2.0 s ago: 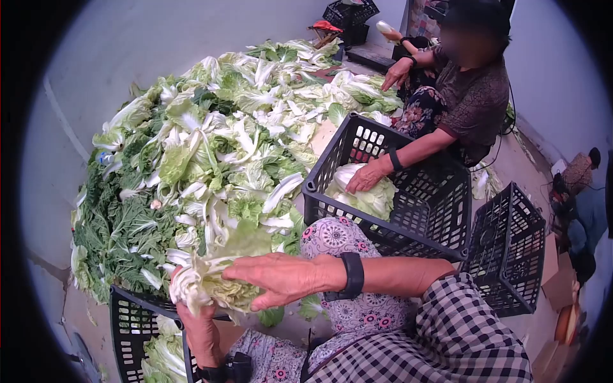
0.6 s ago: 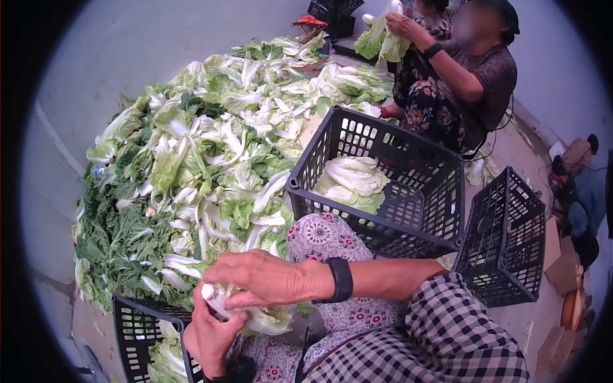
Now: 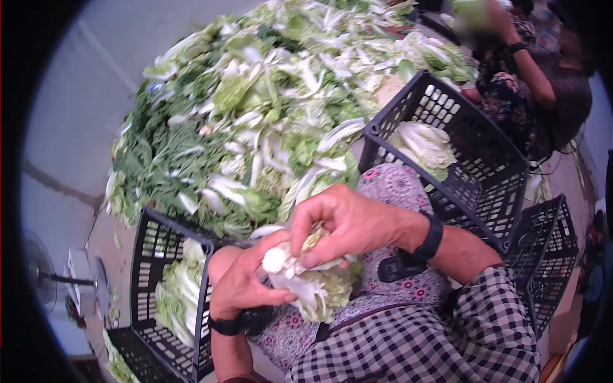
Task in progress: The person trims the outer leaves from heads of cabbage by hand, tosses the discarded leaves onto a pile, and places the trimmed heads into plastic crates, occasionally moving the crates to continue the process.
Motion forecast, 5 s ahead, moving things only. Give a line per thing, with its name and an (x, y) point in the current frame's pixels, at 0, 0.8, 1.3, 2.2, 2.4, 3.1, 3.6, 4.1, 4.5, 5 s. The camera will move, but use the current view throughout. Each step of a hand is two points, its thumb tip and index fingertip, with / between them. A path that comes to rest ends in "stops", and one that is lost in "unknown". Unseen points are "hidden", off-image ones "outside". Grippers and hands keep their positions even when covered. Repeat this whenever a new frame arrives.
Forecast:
pale napa cabbage head: (308, 278) (296, 246) (292, 244) (235, 225) (229, 227) (319, 135) (437, 130) (423, 147) (420, 140) (420, 140)
long pale cabbage leaf: hidden hidden (326, 243) (338, 242) (302, 172) (309, 176) (314, 179) stops
left hand: (298, 302)/(293, 238) (251, 256)/(244, 200) (253, 241)/(254, 207) (232, 219)/(206, 199) (191, 226)/(176, 203) (194, 241)/(191, 211) (207, 265)/(206, 262) (206, 265)/(207, 263) (208, 267)/(208, 264) (163, 271)/(165, 269)
right hand: (306, 263)/(295, 252) (318, 269)/(288, 200) (309, 241)/(294, 209) (313, 237)/(308, 212) (314, 186)/(315, 121) (396, 188)/(371, 111) (452, 153)/(461, 120) (445, 152)/(445, 132) (396, 166)/(396, 144) (395, 167)/(396, 152)

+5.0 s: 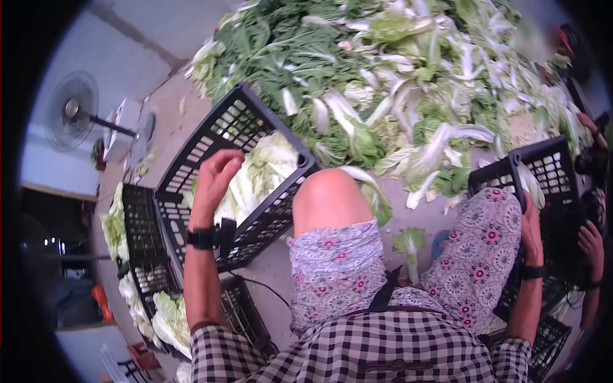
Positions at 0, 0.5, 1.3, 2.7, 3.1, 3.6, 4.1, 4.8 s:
large napa cabbage head: (244, 191) (244, 191) (239, 180) (504, 177) (464, 190) (440, 180) (428, 180) (437, 181)
white cabbage leaf strip: hidden hidden hidden hidden hidden hidden (460, 150) (473, 126)
left hand: (238, 161)/(241, 159) (247, 165)/(243, 161) (228, 193)/(228, 196) (450, 169)/(440, 135) (458, 206)/(445, 135) (430, 207)/(444, 158) (431, 198)/(447, 156) (436, 201)/(450, 159)
right hand: (512, 203)/(517, 190) (512, 207)/(520, 193) (510, 201)/(517, 200) (513, 188)/(512, 137) (472, 200)/(460, 146) (460, 180)/(456, 166) (470, 174)/(468, 146) (480, 165)/(480, 142)

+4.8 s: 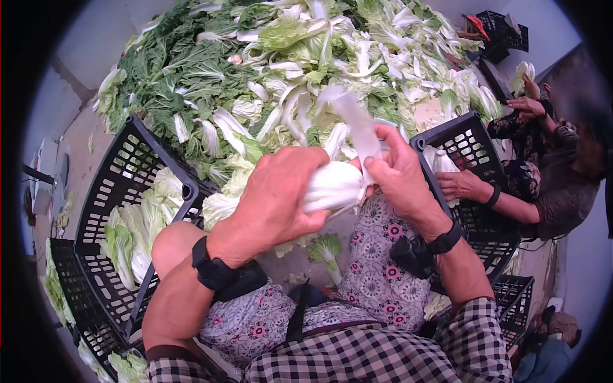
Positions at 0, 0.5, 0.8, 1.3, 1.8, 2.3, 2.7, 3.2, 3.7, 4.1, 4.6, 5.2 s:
large napa cabbage head: (306, 190) (303, 191) (302, 199) (289, 187) (333, 130) (516, 156) (470, 176) (443, 174) stops
left hand: (318, 210)/(324, 162) (303, 185)/(290, 132) (314, 197)/(302, 138) (237, 150)/(235, 118) (289, 176)/(289, 131) (312, 181)/(304, 152) (313, 180)/(303, 154) (311, 190)/(308, 165) (232, 142)/(242, 116) (122, 185)/(121, 171) (176, 205)/(182, 184) (172, 205)/(175, 186)
right hand: (367, 160)/(365, 134) (373, 172)/(368, 127) (370, 203)/(345, 149) (373, 261)/(326, 153) (390, 192)/(374, 148) (521, 179)/(523, 164) (473, 199)/(493, 176) (468, 200)/(468, 188) (434, 206)/(433, 185) (423, 204)/(424, 187) (435, 195)/(429, 195) (430, 201)/(433, 197)

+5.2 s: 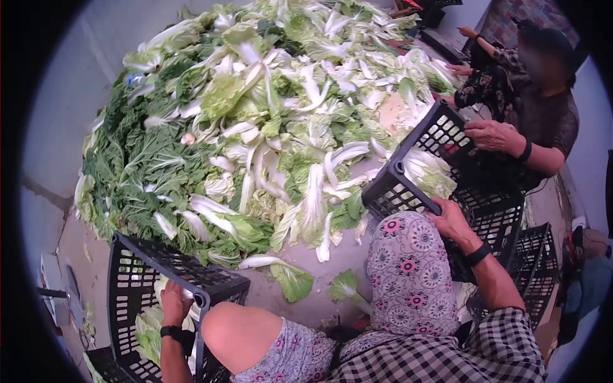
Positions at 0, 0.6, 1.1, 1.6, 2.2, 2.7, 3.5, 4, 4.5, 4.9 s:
yellowish napa cabbage head: (177, 302) (123, 301) (351, 318) (324, 281) (280, 246) (302, 273) (382, 196) (446, 168) (429, 173) (429, 173)
left hand: (189, 300)/(184, 282) (82, 339)/(73, 302) outside/(317, 278) (303, 297)/(285, 235) (281, 291)/(256, 235) (289, 303)/(281, 246) (274, 305)/(269, 247) (286, 280)/(280, 249) (272, 278)/(267, 247) (128, 303)/(124, 284)
right hand: (427, 214)/(428, 207) (443, 208)/(441, 184) (402, 344)/(362, 278) (347, 262)/(321, 237) (380, 261)/(359, 220) (356, 274)/(328, 237) (481, 245)/(438, 160) (464, 189)/(471, 161) (460, 206)/(453, 178) (422, 214)/(418, 197)

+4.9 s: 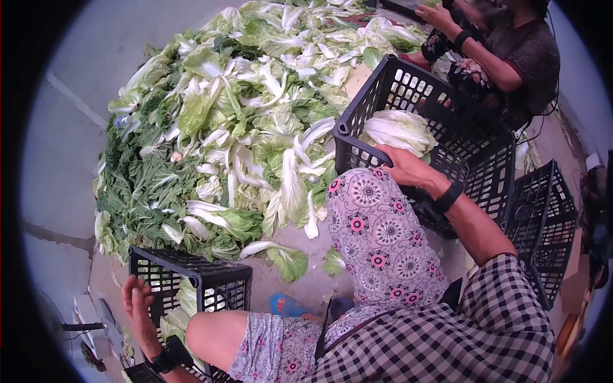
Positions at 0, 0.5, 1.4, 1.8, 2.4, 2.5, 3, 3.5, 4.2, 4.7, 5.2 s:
long green napa cabbage head: hidden hidden (182, 301) (165, 292) (227, 203) (246, 213) (270, 245) (274, 254) (253, 234) (257, 232) (225, 242)
left hand: (134, 288)/(133, 277) (195, 292)/(190, 282) (202, 307)/(199, 299) (137, 303)/(139, 298) (149, 219)/(168, 201) (171, 223)/(188, 207) (209, 246)/(222, 222) (227, 264)/(234, 235) (244, 268)/(242, 234) (258, 279)/(254, 237) (220, 251)/(210, 220)
right hand: (380, 170)/(375, 154) (375, 169)/(378, 155) (374, 167)/(383, 158) (377, 167)/(381, 155) (380, 154)/(379, 138) (379, 154)/(379, 140) (318, 250)/(280, 190) (291, 286)/(259, 235) (270, 257)/(247, 220) (277, 262)/(243, 222) (270, 263)/(240, 207)

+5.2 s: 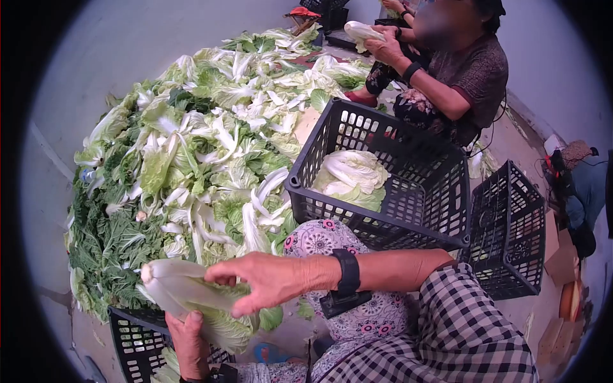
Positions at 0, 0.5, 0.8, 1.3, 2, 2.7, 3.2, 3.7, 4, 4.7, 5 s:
long green napa cabbage head: (199, 302) (210, 310) (234, 226) (376, 152) (348, 177) (348, 177) (348, 177) hidden hidden hidden hidden
small leafy napa cabbage head: hidden hidden hidden hidden hidden hidden hidden outside outside outside (122, 354)
left hand: (196, 313)/(182, 283) (182, 327)/(184, 299) (181, 321)/(181, 283) (213, 314)/(209, 288) (232, 317)/(227, 296) (230, 326)/(224, 302) (116, 341)/(112, 318) outside outside outside (104, 362)/(109, 345)
right hand: (243, 320)/(208, 271) (244, 336)/(209, 289) (258, 249)/(242, 197) (382, 157)/(379, 132) (376, 181)/(372, 167) (321, 287)/(288, 263) (319, 288)/(290, 264) (286, 312)/(274, 272) (269, 312)/(266, 271) (278, 303)/(268, 268) (294, 298)/(266, 261)

